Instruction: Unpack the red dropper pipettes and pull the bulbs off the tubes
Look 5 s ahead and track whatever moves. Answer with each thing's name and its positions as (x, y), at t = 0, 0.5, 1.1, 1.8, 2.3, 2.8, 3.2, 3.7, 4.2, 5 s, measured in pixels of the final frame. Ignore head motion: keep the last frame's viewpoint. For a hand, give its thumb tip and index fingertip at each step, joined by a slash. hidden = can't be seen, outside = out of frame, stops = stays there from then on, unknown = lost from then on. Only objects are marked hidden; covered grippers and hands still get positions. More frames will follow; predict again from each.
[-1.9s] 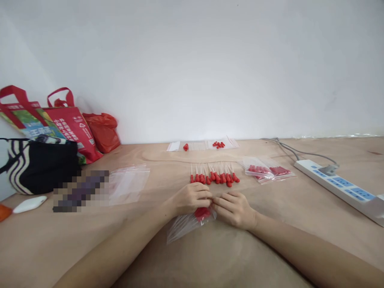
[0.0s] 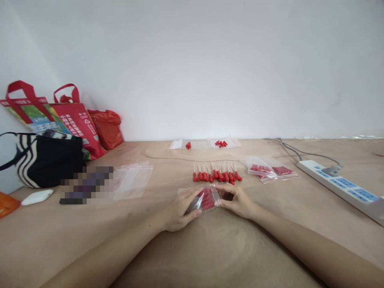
bunch of red dropper pipettes: hidden hidden (209, 202) (214, 198) (250, 160) (210, 168) (209, 172) hidden hidden hidden
pair of red dropper pipettes: hidden hidden hidden hidden (203, 201) (203, 201) (203, 201) (203, 201) (204, 202) (213, 200)
right hand: (215, 205)/(211, 188) (211, 214)/(207, 195) (213, 213)/(210, 206) (219, 202)/(213, 199) (260, 164)/(254, 160) (212, 171)/(208, 168) (210, 178)/(207, 173) (220, 195)/(221, 198) (210, 210)/(210, 199) (219, 205)/(216, 200)

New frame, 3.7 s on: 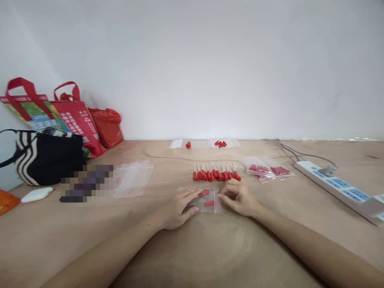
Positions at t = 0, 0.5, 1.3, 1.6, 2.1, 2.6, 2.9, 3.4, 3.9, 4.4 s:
clear zip bag: (201, 200) (202, 199) (200, 200) (195, 197) (196, 200) (195, 205) (183, 206) (130, 180) stops
pair of red dropper pipettes: (202, 199) (204, 201) (213, 199) (231, 172) (225, 171) (224, 171) hidden hidden hidden hidden
left hand: (198, 210)/(204, 192) (199, 211)/(204, 193) (198, 216)/(206, 196) (195, 217)/(202, 200) (205, 214)/(216, 199) (192, 194)/(192, 186) (181, 193)/(177, 193) (126, 177)/(118, 174) (167, 184)/(166, 182) (183, 188)/(184, 184)
right hand: (220, 194)/(221, 196) (210, 208)/(210, 197) (219, 204)/(216, 198) (243, 170)/(240, 166) (230, 171)/(222, 167) (224, 178)/(222, 170) (245, 161)/(246, 160) (259, 168)/(272, 162) (264, 165)/(269, 162) unknown

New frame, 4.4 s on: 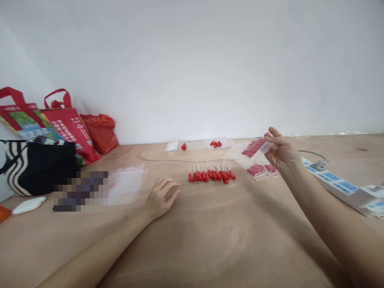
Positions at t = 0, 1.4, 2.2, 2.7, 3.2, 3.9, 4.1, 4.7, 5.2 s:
clear zip bag: hidden (194, 213) (190, 216) (190, 216) (188, 215) (187, 216) (188, 217) (189, 222) (189, 224)
left hand: (178, 190)/(179, 186) (212, 207)/(215, 193) (208, 198)/(211, 199) (209, 199)/(209, 202) (204, 195)/(205, 200) (205, 194)/(206, 199) (207, 199)/(208, 202) (210, 208)/(203, 212) (210, 205)/(205, 210)

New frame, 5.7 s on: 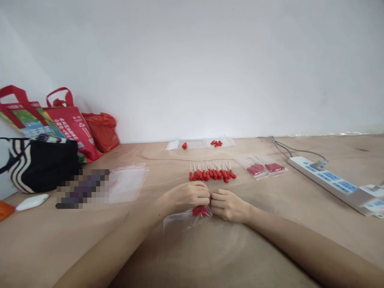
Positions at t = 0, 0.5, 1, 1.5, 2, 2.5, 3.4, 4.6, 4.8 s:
clear zip bag: (189, 218) (195, 211) (197, 206) (196, 205) (196, 205) (196, 204) (198, 205) (193, 209) (193, 209)
bunch of red dropper pipettes: hidden hidden hidden hidden (199, 205) (205, 203) (233, 164) (183, 172) (184, 172)
left hand: (207, 199)/(204, 207) (193, 228)/(196, 198) (196, 216)/(201, 195) (195, 213)/(200, 194) (194, 211)/(200, 195) (194, 210)/(199, 195) (191, 202)/(193, 190) (183, 173)/(182, 169) (180, 172)/(180, 169)
right hand: (211, 209)/(215, 212) (220, 207)/(211, 208) (214, 211)/(210, 202) (212, 219)/(207, 195) (210, 218)/(210, 205) (208, 211)/(209, 204) (237, 160)/(240, 158) (206, 174)/(204, 175) (219, 189)/(219, 190)

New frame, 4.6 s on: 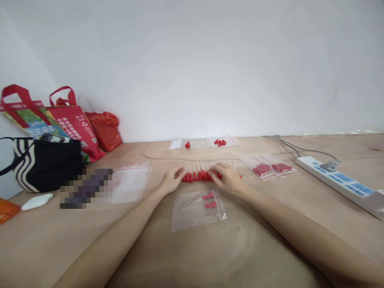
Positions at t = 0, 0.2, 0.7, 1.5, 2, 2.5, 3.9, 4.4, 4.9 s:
clear zip bag: (197, 210) (197, 210) (201, 209) (202, 208) (201, 207) (202, 207) hidden (121, 200) (121, 200)
pair of red dropper pipettes: (201, 202) (201, 202) (201, 202) (203, 203) (206, 204) (221, 192) hidden hidden hidden
left hand: (187, 173)/(185, 168) (184, 171)/(183, 168) (197, 210)/(202, 192) (198, 210)/(203, 195) (198, 210)/(204, 195) (195, 212)/(202, 197) unknown
right hand: (211, 174)/(209, 175) (224, 189)/(224, 190) (213, 211)/(208, 194) (214, 207)/(210, 196) (214, 211)/(216, 205) (232, 188)/(228, 182) (199, 177)/(198, 172) (267, 180)/(261, 173) (260, 172)/(258, 168)

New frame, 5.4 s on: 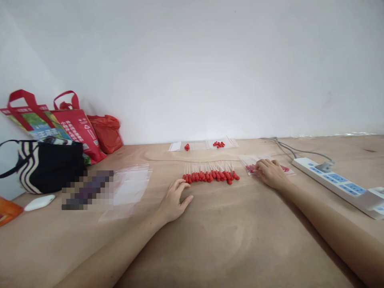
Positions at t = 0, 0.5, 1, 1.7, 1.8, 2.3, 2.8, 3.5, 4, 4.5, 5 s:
zip bag of red dropper pipettes: (254, 166) (254, 164) (258, 147) (198, 215) (200, 216) (192, 224) (190, 222) (191, 226) (192, 226) (190, 222) (190, 223)
left hand: (190, 196)/(191, 189) (190, 196)/(191, 189) (189, 193)/(189, 181) (201, 217)/(202, 193) (202, 219)/(205, 194) (208, 203)/(216, 194) (209, 203)/(214, 205) (212, 209)/(212, 211) (210, 208)/(210, 214) (206, 202)/(207, 210) (205, 202)/(204, 207)
right hand: (253, 172)/(256, 170) (254, 170)/(248, 166) (274, 147)/(275, 138) (208, 195)/(208, 199) (211, 198)/(209, 199) (210, 201)/(212, 205) (210, 210)/(210, 201) (211, 213)/(210, 193) (211, 213)/(210, 193) (211, 212)/(209, 210) (212, 208)/(208, 208)

